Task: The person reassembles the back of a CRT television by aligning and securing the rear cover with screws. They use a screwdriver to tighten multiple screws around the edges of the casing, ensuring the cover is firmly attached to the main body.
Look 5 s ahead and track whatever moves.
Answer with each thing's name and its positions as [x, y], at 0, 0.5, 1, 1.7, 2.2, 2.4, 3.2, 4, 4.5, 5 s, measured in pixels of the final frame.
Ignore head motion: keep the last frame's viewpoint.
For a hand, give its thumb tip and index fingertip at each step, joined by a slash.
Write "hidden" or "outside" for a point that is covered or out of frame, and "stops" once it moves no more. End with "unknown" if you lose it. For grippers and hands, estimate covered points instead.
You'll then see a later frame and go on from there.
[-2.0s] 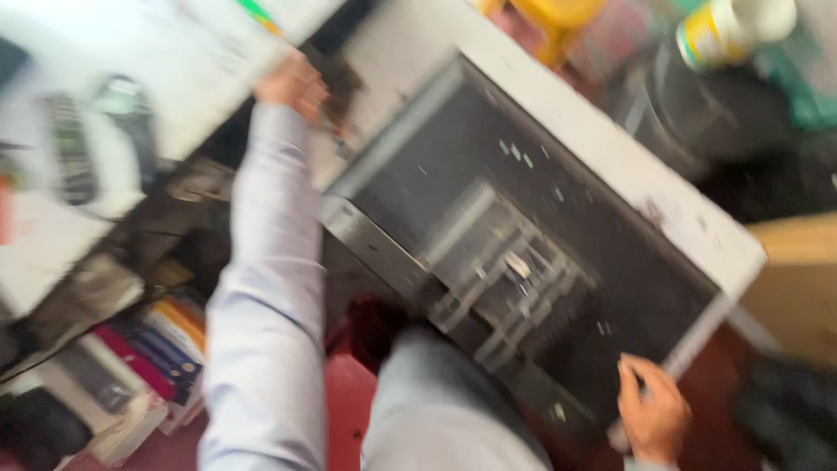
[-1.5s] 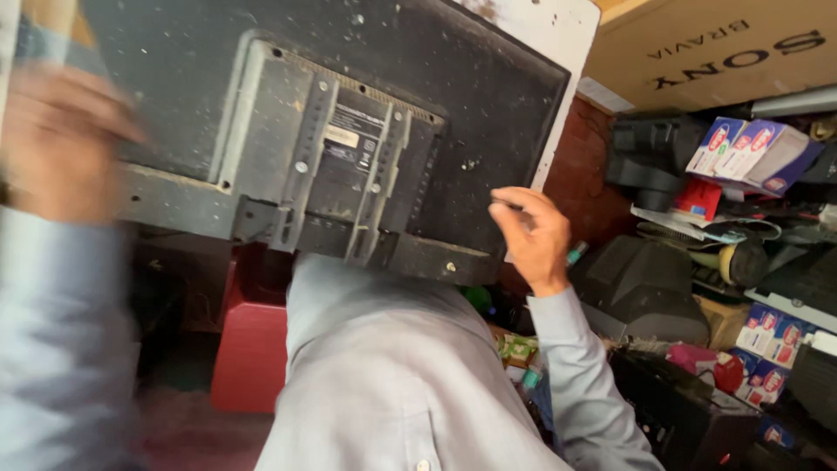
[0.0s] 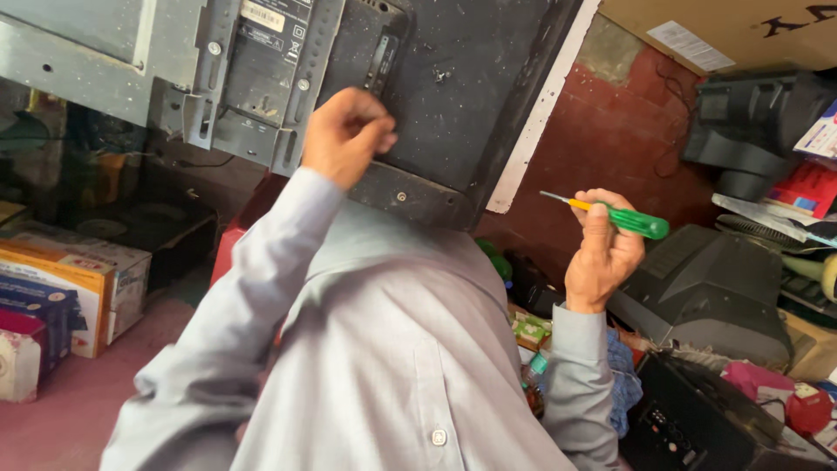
green and yellow screwdriver: [609, 215] [584, 200] [557, 202] [477, 203] [464, 222] [477, 225] [498, 231] [489, 246] [470, 236] [466, 236]
small dark screw: hidden hidden hidden [398, 184] [405, 194] [412, 195] [420, 199] [439, 216] [434, 207] hidden
left hand: [386, 121]/[381, 119] [373, 181]/[380, 178] [398, 185]/[403, 181] [392, 180]/[398, 178] [398, 188]/[406, 188] [404, 192]/[414, 191] [412, 206]/[424, 190] [391, 202]/[398, 192] stops
right hand: [597, 205]/[599, 192] [570, 198]/[655, 177] [547, 200]/[628, 180] [472, 202]/[545, 199] [462, 219]/[517, 223] [478, 223]/[533, 222] [501, 229]/[555, 225] [483, 250]/[519, 253] [464, 238]/[490, 241] [460, 238]/[482, 238]

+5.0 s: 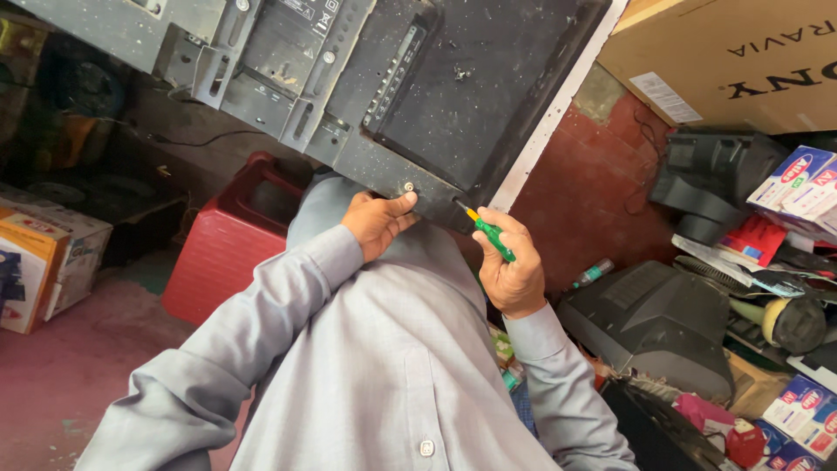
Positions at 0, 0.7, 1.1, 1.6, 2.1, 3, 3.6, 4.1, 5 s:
green and yellow screwdriver: [487, 230] [472, 238] [473, 249] [467, 249] [477, 241] [467, 238] [471, 238] [467, 235] [471, 221]
left hand: [409, 194]/[410, 184] [411, 205]/[412, 191] [406, 205]/[405, 192] [405, 206]/[403, 190] [405, 204]/[402, 191] [407, 206]/[401, 192] [407, 205]/[399, 189] [406, 206]/[400, 189] [424, 148]/[417, 146]
right hand: [478, 234]/[505, 232] [474, 247]/[490, 236] [476, 257]/[494, 261] [464, 251]/[485, 259] [481, 247]/[501, 255] [467, 246]/[485, 249] [469, 244]/[489, 252] [463, 243]/[481, 251] [453, 234]/[478, 239]

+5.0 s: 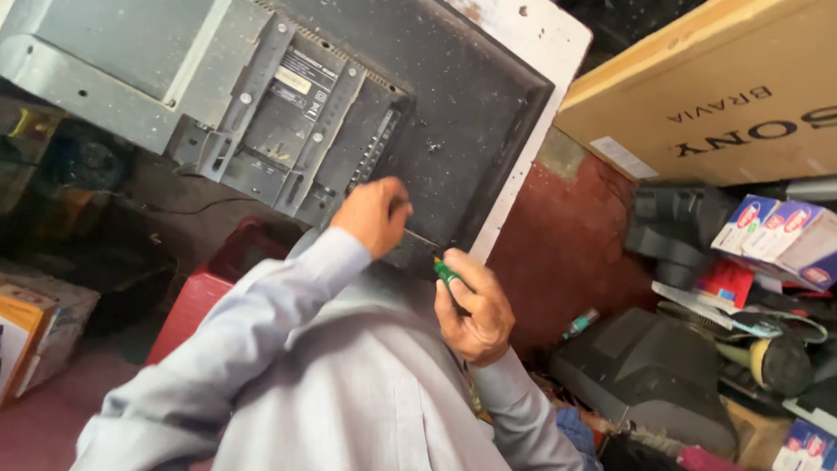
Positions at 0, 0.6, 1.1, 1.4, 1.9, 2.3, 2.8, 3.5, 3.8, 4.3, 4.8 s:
green and yellow screwdriver: [447, 272] [460, 268] [463, 271] [463, 267] [460, 262] [462, 265] [464, 264] [531, 293] [530, 300] [529, 323] [522, 356]
small dark screw: hidden hidden hidden hidden hidden hidden hidden [443, 249] [446, 255] [447, 284] [453, 309]
left hand: [405, 209]/[400, 207] [410, 166]/[407, 157] [436, 156]/[431, 152] [432, 146]/[427, 152] [428, 143]/[430, 139] [423, 140]/[430, 138] [422, 133]/[425, 129] [436, 237]/[444, 242] [441, 247]/[448, 252] [441, 278]/[447, 283] [446, 305]/[454, 307]
right hand: [433, 284]/[455, 288] [444, 275]/[468, 281] [453, 271]/[473, 278] [446, 276]/[473, 280] [450, 267]/[469, 274] [455, 266]/[472, 274] [450, 269]/[475, 267] [535, 297]/[595, 306] [529, 303]/[586, 311] [528, 325]/[580, 328] [519, 360]/[557, 371]

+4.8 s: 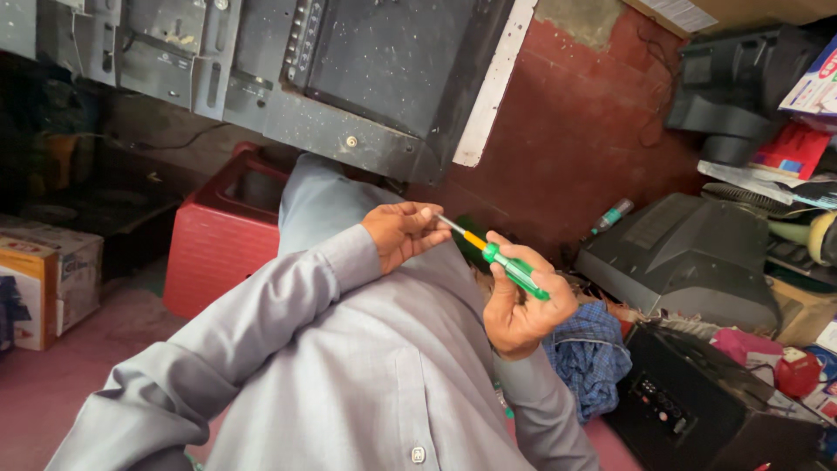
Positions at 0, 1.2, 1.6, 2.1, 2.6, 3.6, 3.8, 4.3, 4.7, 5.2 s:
green and yellow screwdriver: [497, 256] [444, 197] [457, 209] [475, 217] [462, 212] [461, 212] [448, 207] [443, 207] [433, 214] [439, 211]
left hand: [427, 210]/[437, 213] [417, 211]/[416, 206] [404, 169]/[402, 180] [374, 64]/[363, 48] [381, 29]/[376, 6] [418, 81]/[421, 78] [416, 122]/[416, 123] [397, 171]/[399, 164] [399, 174]/[402, 169] [407, 185]/[411, 181]
right hand: [496, 261]/[537, 270] [446, 209]/[454, 178] [466, 224]/[473, 205] [464, 218]/[492, 222] [449, 223]/[474, 225] [437, 215]/[471, 222] [431, 224]/[459, 223] [433, 222]/[456, 221] [425, 225]/[443, 222] [429, 220]/[450, 222]

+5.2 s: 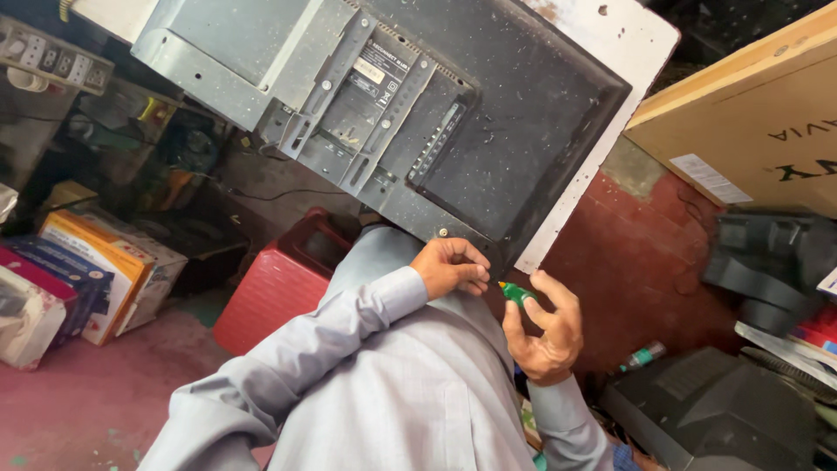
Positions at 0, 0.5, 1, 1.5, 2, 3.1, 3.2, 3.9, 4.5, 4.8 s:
green and yellow screwdriver: [518, 294] [524, 295] [527, 280] [545, 263] [527, 211] [510, 118] [507, 110] [477, 57] [454, 44] [450, 41]
small dark screw: hidden hidden hidden [465, 240] [453, 211] [452, 147] [451, 142] [443, 41] hidden hidden
left hand: [479, 268]/[483, 265] [480, 271]/[484, 268] [472, 268]/[477, 266] [457, 238]/[465, 234] [446, 207]/[455, 205] [446, 146]/[461, 140] [441, 144]/[454, 132] [398, 145]/[402, 132] [399, 142]/[402, 131] [392, 140]/[394, 134]
right hand: [507, 299]/[527, 305] [518, 291]/[538, 301] [519, 282]/[536, 269] [544, 264]/[608, 255] [530, 216]/[588, 199] [511, 127]/[565, 104] [508, 119]/[562, 96] [473, 64]/[491, 35] [445, 63]/[463, 17] [454, 57]/[461, 27]

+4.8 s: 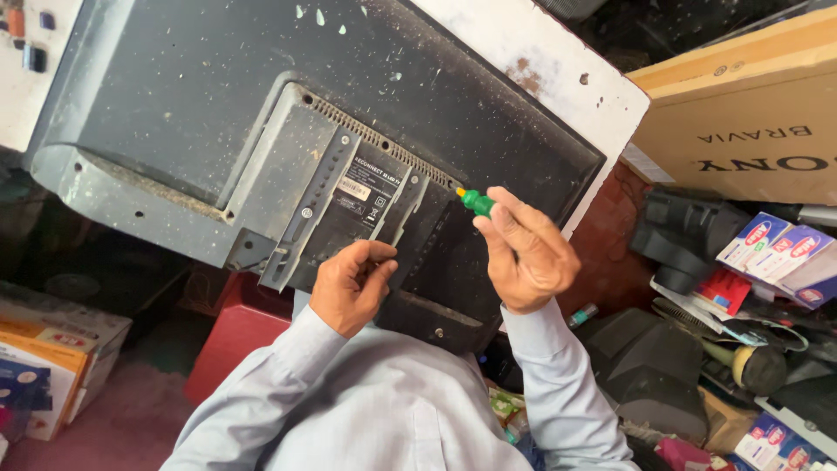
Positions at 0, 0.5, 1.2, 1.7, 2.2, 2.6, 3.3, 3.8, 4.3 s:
green and yellow screwdriver: [479, 204] [475, 209] [476, 223] [482, 231] [478, 221] [477, 222] [482, 216] [497, 211] [529, 241]
left hand: [391, 265]/[392, 256] [318, 311]/[305, 313] [327, 270]/[311, 252] [332, 271]/[318, 267] [333, 267]/[311, 266] [333, 265]/[313, 266] [337, 271]/[321, 266] [326, 282]/[318, 280] [378, 273]/[374, 249]
right hand: [480, 215]/[497, 200] [465, 207]/[495, 218] [483, 227]/[514, 232] [463, 228]/[499, 240] [479, 220]/[509, 229] [471, 215]/[507, 232] [472, 217]/[496, 207] [496, 216]/[532, 201] [522, 248]/[585, 248]

